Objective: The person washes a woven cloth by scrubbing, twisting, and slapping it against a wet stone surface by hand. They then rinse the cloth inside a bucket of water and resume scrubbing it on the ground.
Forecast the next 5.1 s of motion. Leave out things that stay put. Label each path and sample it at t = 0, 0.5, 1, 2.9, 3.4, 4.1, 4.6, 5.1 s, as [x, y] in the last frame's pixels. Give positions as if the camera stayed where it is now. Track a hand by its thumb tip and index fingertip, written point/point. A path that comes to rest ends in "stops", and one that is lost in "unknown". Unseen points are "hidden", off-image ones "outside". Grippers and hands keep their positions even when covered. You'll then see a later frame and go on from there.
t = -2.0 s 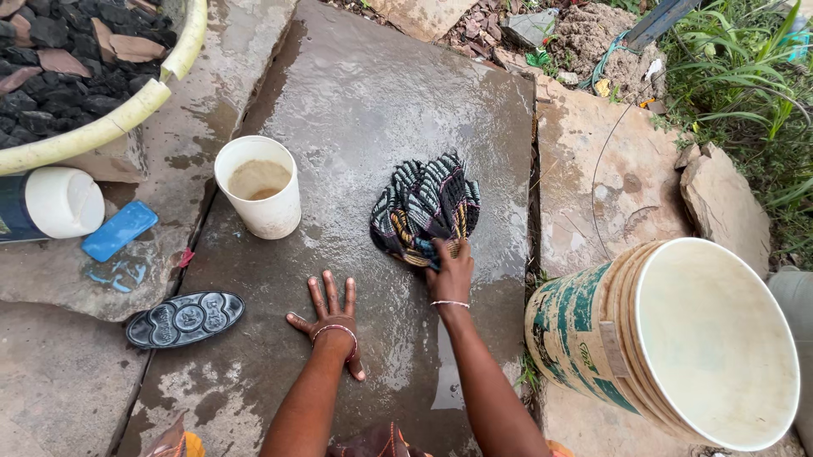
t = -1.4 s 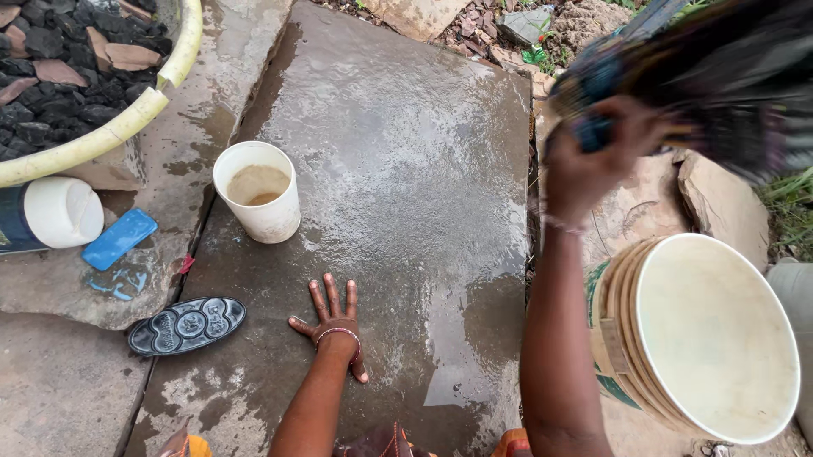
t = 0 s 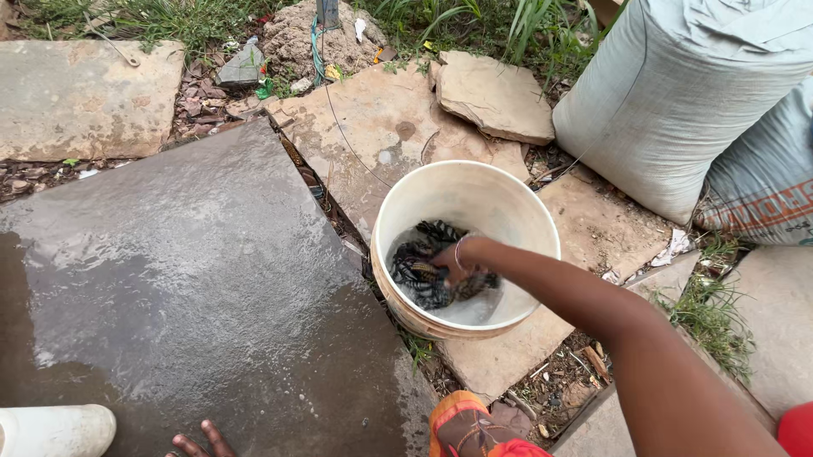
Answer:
dark multicolored woven cloth: [429, 264] [432, 267] [463, 141] [452, 231] [533, 123] [462, 262] [455, 225] [513, 152]
left hand: [214, 423]/[197, 407] [334, 289]/[312, 242] [405, 58]/[404, 60] [409, 232]/[411, 213] [380, 222]/[387, 203] [409, 240]/[404, 216] [400, 238]/[402, 224] [402, 249]/[395, 199]
right hand: [441, 276]/[436, 264] [430, 230]/[432, 218] [551, 32]/[583, 43] [476, 206]/[452, 188] [601, 52]/[610, 32] [423, 296]/[418, 294] [495, 157]/[491, 155] [594, 63]/[568, 46]

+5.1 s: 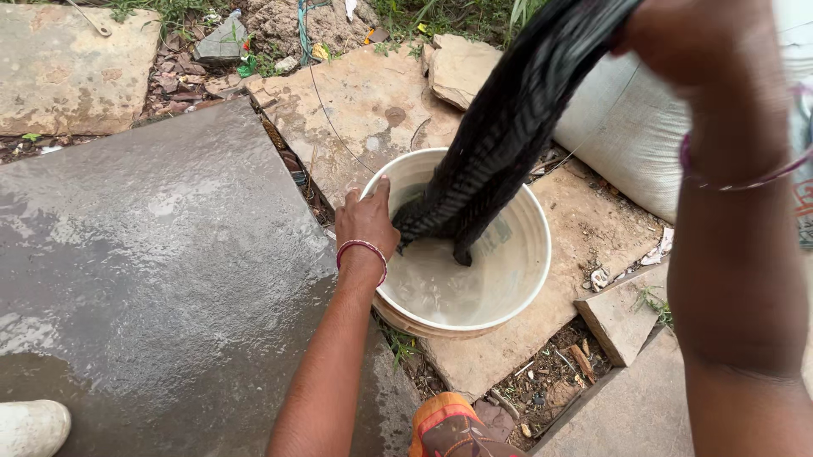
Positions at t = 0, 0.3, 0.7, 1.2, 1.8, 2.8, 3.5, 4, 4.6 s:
dark multicolored woven cloth: [508, 133] [429, 247] [429, 292] [497, 116] [437, 241] [440, 268] [442, 280] [442, 279] [511, 156]
left hand: [388, 233]/[382, 181] [391, 224]/[387, 187] [397, 232]/[391, 209] [477, 207]/[376, 121] [430, 197]/[425, 172] [397, 236]/[383, 220] [409, 260]/[406, 242] [407, 256]/[402, 250] [402, 247]/[399, 246]
right hand: [596, 42]/[570, 24] [428, 236]/[426, 234] [410, 270]/[412, 267] [598, 19]/[586, 1] [430, 236]/[406, 138] [437, 259]/[429, 252] [415, 255]/[415, 241] [426, 252]/[416, 240] [556, 86]/[540, 69]

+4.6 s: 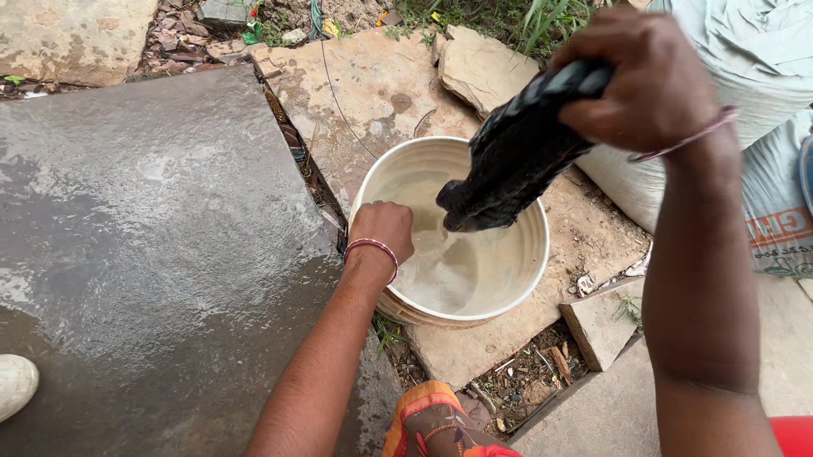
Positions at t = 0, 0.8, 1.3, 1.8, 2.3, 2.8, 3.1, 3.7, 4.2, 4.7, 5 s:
dark multicolored woven cloth: [518, 152] [433, 288] [435, 283] [432, 266] [513, 138] [437, 229] [446, 257] [427, 120] [174, 135] [204, 248] [225, 268]
left hand: [397, 235]/[394, 234] [406, 242]/[405, 239] [406, 249]/[402, 244] [403, 244]/[401, 240] [394, 226]/[394, 228] [408, 229]/[407, 229] [409, 228]/[411, 219] [146, 391]/[120, 378] [170, 359]/[151, 355] [238, 308]/[213, 284] [263, 322]/[244, 294]
right hand: [570, 88]/[557, 69] [405, 271]/[404, 263] [411, 263]/[409, 259] [421, 232]/[419, 228] [577, 79]/[576, 49] [420, 246]/[417, 236] [422, 219]/[424, 211] outside [186, 83]/[164, 68] [269, 245]/[281, 241] [202, 205]/[241, 194]

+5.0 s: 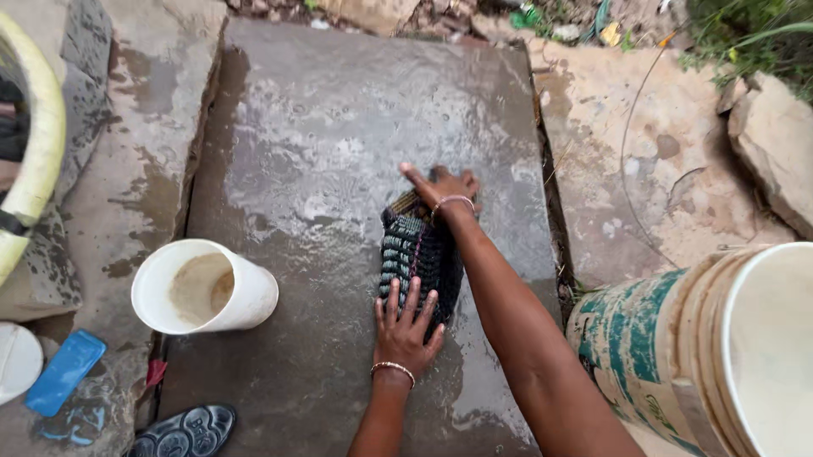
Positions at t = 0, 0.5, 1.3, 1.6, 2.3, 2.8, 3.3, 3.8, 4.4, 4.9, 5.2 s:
dark multicolored woven cloth: [419, 251] [427, 260] [412, 248] [417, 259] [423, 273] [464, 142] [425, 259] [423, 263] [415, 277] [424, 260] [422, 270]
left hand: [440, 327]/[434, 293] [454, 331]/[445, 296] [453, 328]/[442, 296] [453, 334]/[442, 297] [469, 340]/[431, 295] [472, 360]/[409, 297] [482, 359]/[457, 302] [480, 347]/[455, 303] [478, 346]/[459, 303] stops
right hand: [418, 176]/[450, 170] [419, 204]/[429, 215] [405, 208]/[416, 220] [402, 190]/[410, 202] [387, 244]/[414, 207] [450, 187]/[478, 160] [446, 159]/[454, 158] [420, 175]/[433, 195] [407, 242]/[426, 258] [420, 187]/[430, 203] [413, 222]/[428, 236]

